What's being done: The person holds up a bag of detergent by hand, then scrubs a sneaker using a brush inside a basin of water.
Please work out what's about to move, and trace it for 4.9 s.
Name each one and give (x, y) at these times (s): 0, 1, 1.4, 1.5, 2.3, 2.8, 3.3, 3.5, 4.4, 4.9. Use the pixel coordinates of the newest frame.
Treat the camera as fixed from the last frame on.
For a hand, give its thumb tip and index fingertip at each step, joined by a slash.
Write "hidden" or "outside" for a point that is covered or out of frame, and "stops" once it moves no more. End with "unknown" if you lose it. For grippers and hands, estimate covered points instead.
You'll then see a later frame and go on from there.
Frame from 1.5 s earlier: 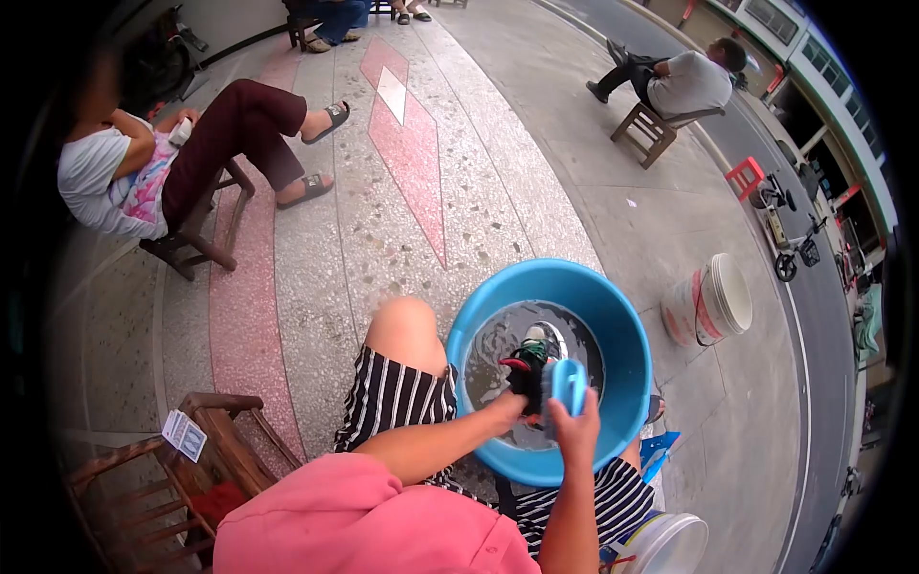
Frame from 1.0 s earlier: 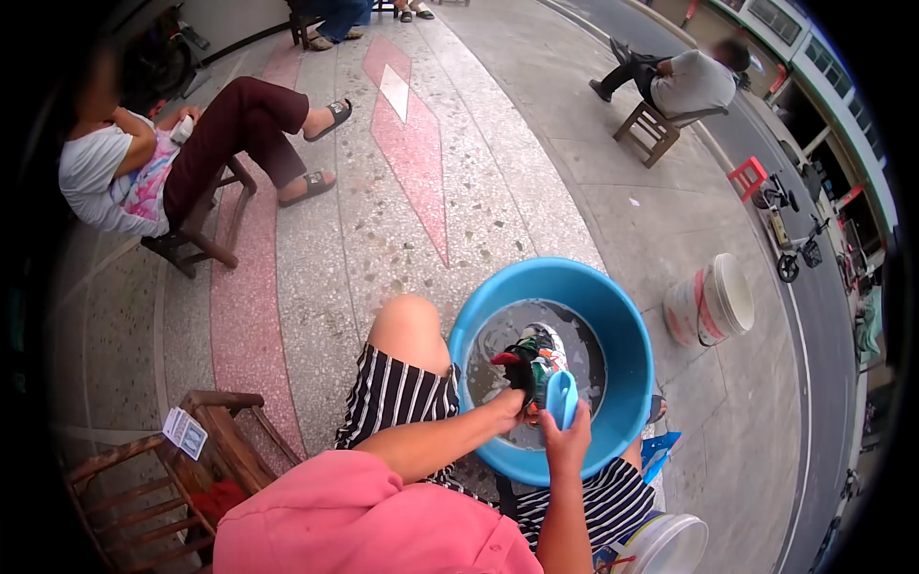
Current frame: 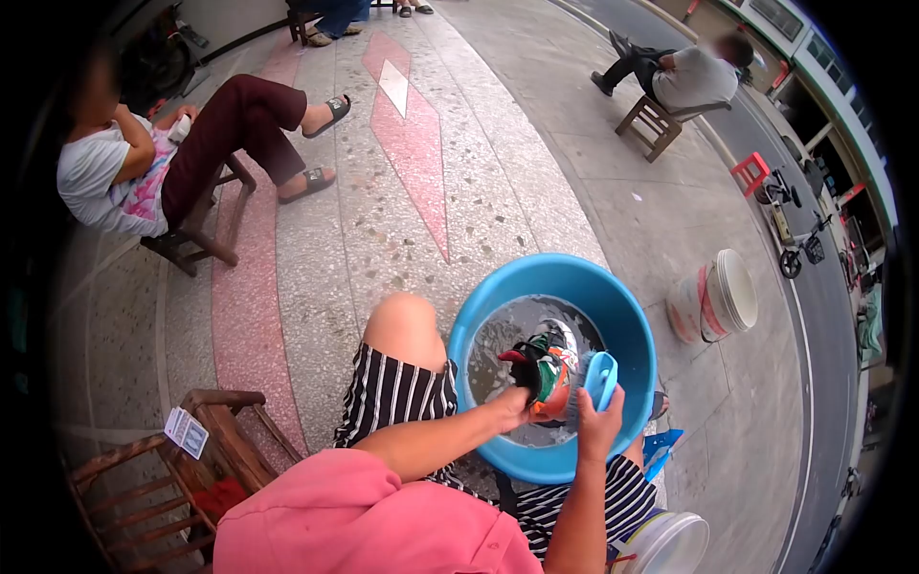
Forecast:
multicolored sneaker with green laces: (547, 372) (532, 360) (532, 348) (534, 344) (565, 371) (533, 342) (535, 349) (548, 379) (555, 392) (566, 389)
light blue scrub brush: (597, 383) (550, 411) (561, 400) (571, 388) (611, 389) (544, 394) (544, 402) (562, 374) (623, 381) (630, 395)
left hand: (543, 381)/(552, 383) (542, 373)/(558, 379) (542, 357)/(551, 359) (545, 363)/(551, 363) (553, 394)/(555, 386) (538, 378)/(544, 381) (535, 384)/(542, 387) (550, 404)/(554, 404) (547, 413)/(550, 416) (548, 406)/(554, 402)
right hand: (582, 394)/(610, 384) (527, 426)/(559, 410) (549, 414)/(582, 398) (553, 399)/(586, 382) (598, 391)/(618, 386) (531, 408)/(561, 392) (529, 411)/(559, 398) (546, 386)/(577, 373) (607, 381)/(630, 379) (616, 394)/(635, 391)

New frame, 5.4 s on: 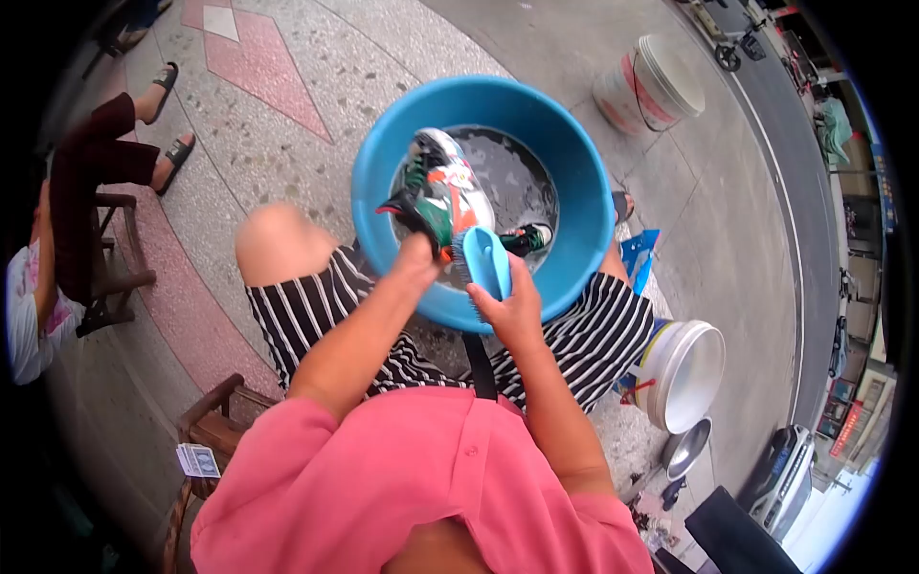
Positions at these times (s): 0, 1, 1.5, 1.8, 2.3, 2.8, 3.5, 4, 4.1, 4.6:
multicolored sneaker with green laces: (441, 194) (514, 255) (488, 252) (496, 264) (489, 221) (466, 204) (450, 210) (449, 198) (450, 198) (461, 200)
light blue scrub brush: (484, 264) (531, 219) (507, 278) (510, 241) (529, 255) (535, 237) (482, 230) (488, 265) (486, 263) (531, 187)
left hand: (442, 207)/(456, 203) (479, 238)/(479, 222) (447, 224)/(442, 225) (474, 247)/(481, 259) (454, 208)/(476, 211) (439, 189)/(476, 184) (423, 196)/(458, 191) (417, 177)/(461, 169) (420, 181)/(462, 175) (444, 202)/(467, 195)
right hand: (476, 282)/(505, 248) (543, 245)/(531, 232) (515, 254)/(501, 242) (523, 250)/(507, 241) (533, 245)/(535, 238) (516, 243)/(540, 231) (468, 253)/(496, 224) (471, 279)/(503, 251) (472, 270)/(505, 243) (511, 188)/(542, 178)

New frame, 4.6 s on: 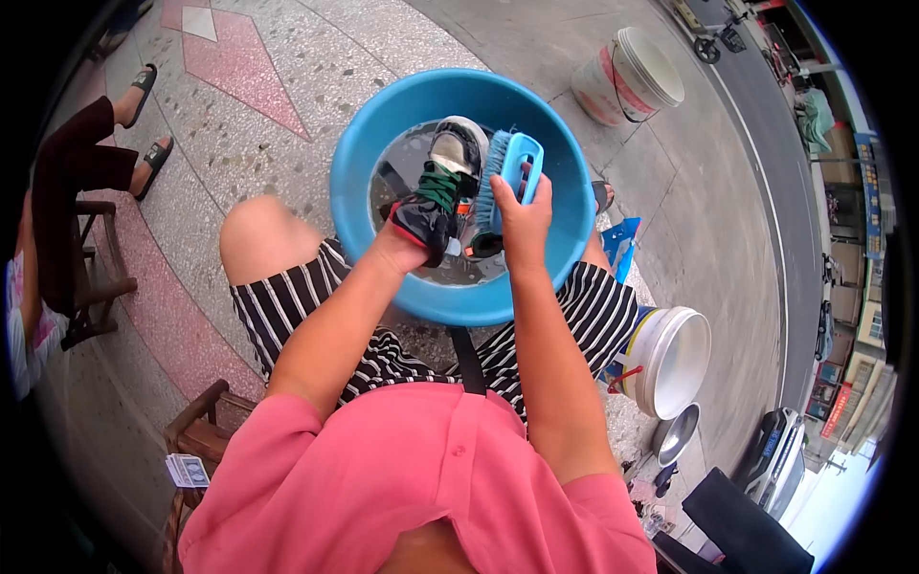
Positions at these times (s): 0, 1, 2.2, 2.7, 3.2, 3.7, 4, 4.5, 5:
multicolored sneaker with green laces: (442, 191) (452, 198) (430, 230) (440, 221) (460, 227) (466, 205) (460, 210) (455, 220) (456, 229)
light blue scrub brush: (513, 175) (533, 201) (478, 209) (535, 216) (535, 219) (462, 226) (505, 176) (468, 207) (517, 206)
left hand: (425, 193)/(448, 185) (439, 192)/(460, 190) (464, 260)/(471, 249) (456, 244)/(455, 244) (456, 228)/(467, 237) (426, 187)/(462, 197) (438, 200)/(466, 201) (437, 199)/(458, 205) (446, 202)/(469, 214)
right hand: (494, 177)/(524, 166) (509, 226)/(544, 198) (475, 229)/(498, 196) (526, 234)/(553, 208) (542, 213)/(537, 200) (446, 249)/(477, 214) (491, 192)/(526, 174) (461, 231)/(491, 195) (496, 231)/(529, 201)

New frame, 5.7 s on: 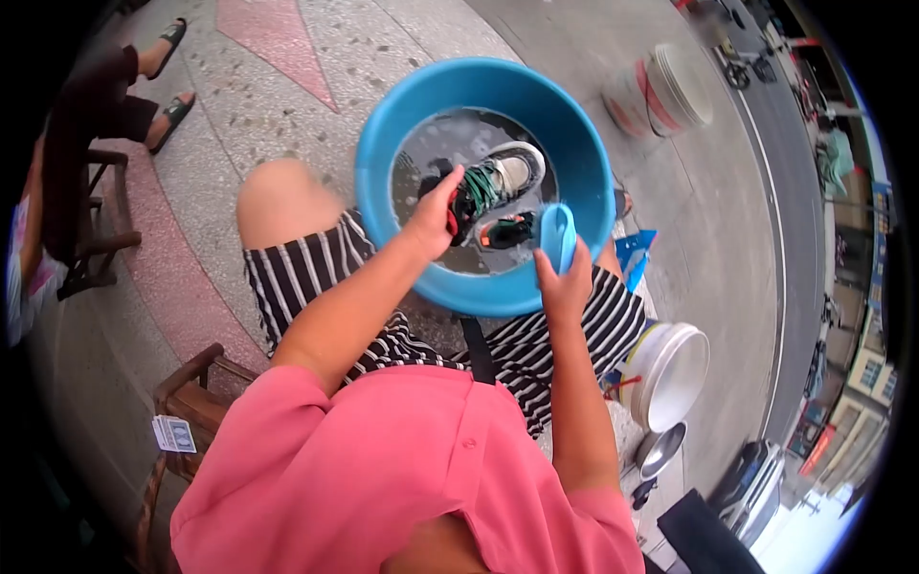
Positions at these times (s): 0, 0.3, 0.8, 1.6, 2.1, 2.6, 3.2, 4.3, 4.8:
multicolored sneaker with green laces: (485, 189) (488, 198) (476, 203) (469, 199) (478, 204) (473, 187) (472, 188) (496, 198) (499, 193)
light blue scrub brush: (556, 240) (491, 196) (535, 212) (501, 239) (481, 193) (528, 249) (490, 259) (495, 233) (571, 209)
left hand: (460, 168)/(485, 176) (462, 176)/(483, 183) (470, 182)/(483, 192) (448, 172)/(471, 180) (453, 177)/(473, 183) (442, 165)/(466, 173) (435, 164)/(451, 169) (450, 165)/(500, 190) (438, 156)/(488, 175)
right hand: (537, 252)/(569, 232) (480, 224)/(514, 190) (512, 233)/(550, 205) (489, 260)/(519, 227) (471, 222)/(503, 184) (509, 265)/(545, 237) (477, 278)/(508, 248) (481, 248)/(509, 224) (546, 219)/(580, 202)

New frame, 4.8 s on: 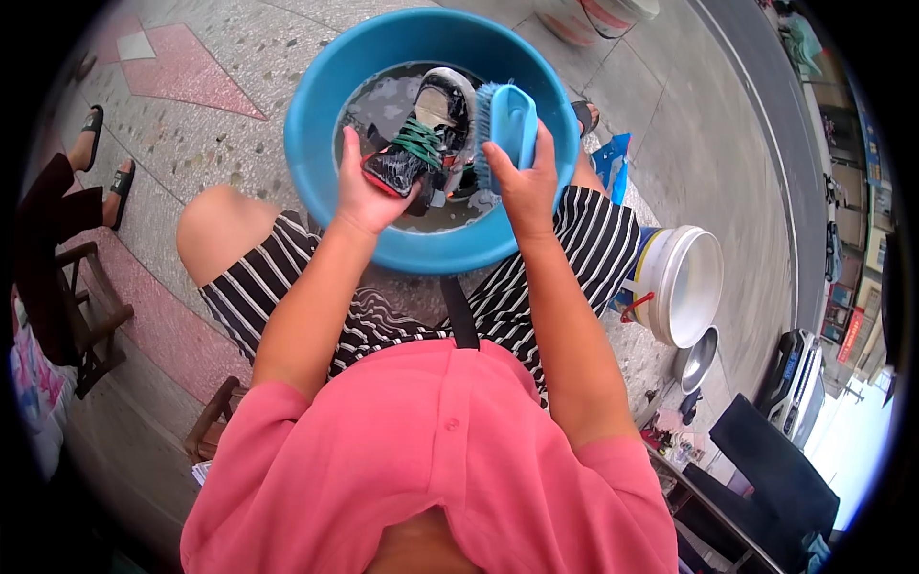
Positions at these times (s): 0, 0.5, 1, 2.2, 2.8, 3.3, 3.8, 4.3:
multicolored sneaker with green laces: (425, 141) (425, 144) (416, 147) (412, 121) (411, 135) (396, 137) (399, 152) (399, 155)
light blue scrub brush: (507, 132) (480, 199) (543, 117) (480, 148) (496, 169) (446, 141) (478, 177) (472, 181)
left hand: (345, 128)/(408, 127) (384, 130)/(417, 133) (449, 183)/(442, 157) (365, 123)/(403, 117) (432, 167)/(424, 171) (425, 180)/(432, 165) (387, 142)/(411, 165) (383, 139)/(409, 148)
right hand: (480, 152)/(516, 122) (472, 214)/(499, 182) (526, 126)/(550, 105) (457, 177)/(499, 138) (478, 189)/(511, 161) (440, 170)/(458, 130) (466, 194)/(494, 159) (458, 200)/(485, 163)

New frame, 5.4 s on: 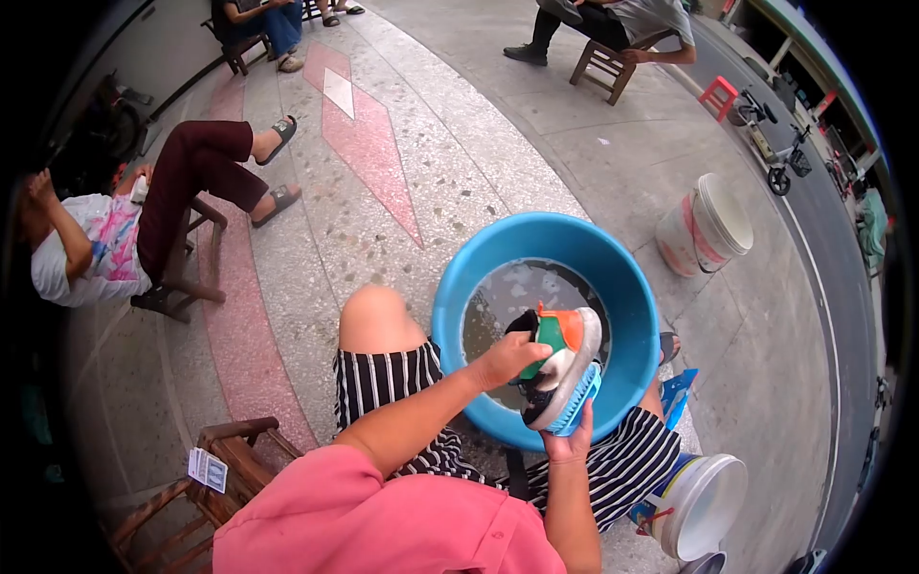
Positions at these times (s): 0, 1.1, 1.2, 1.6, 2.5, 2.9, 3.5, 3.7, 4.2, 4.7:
multicolored sneaker with green laces: (556, 362) (538, 361) (530, 347) (542, 356) (531, 358) (530, 355) (541, 377) (531, 348) (518, 333) (531, 329)
light blue scrub brush: (576, 400) (579, 330) (563, 364) (615, 346) (573, 374) (569, 361) (555, 337) (574, 402) (567, 335) (590, 328)
left hand: (546, 347)/(553, 351) (539, 337)/(552, 335) (528, 329)/(543, 327) (550, 345)/(556, 338) (536, 407)/(551, 398) (535, 401)/(547, 388) (539, 416)/(550, 405) (539, 396)/(548, 383) (542, 340)/(547, 336) (515, 299)/(539, 302)
right hand: (592, 399)/(573, 379) (562, 351)/(592, 325) (549, 380)/(576, 356) (598, 354)/(625, 338) (562, 391)/(584, 369) (560, 374)/(579, 357) (547, 353)/(567, 341) (564, 402)/(585, 389) (547, 350)/(581, 332) (565, 342)/(599, 325)

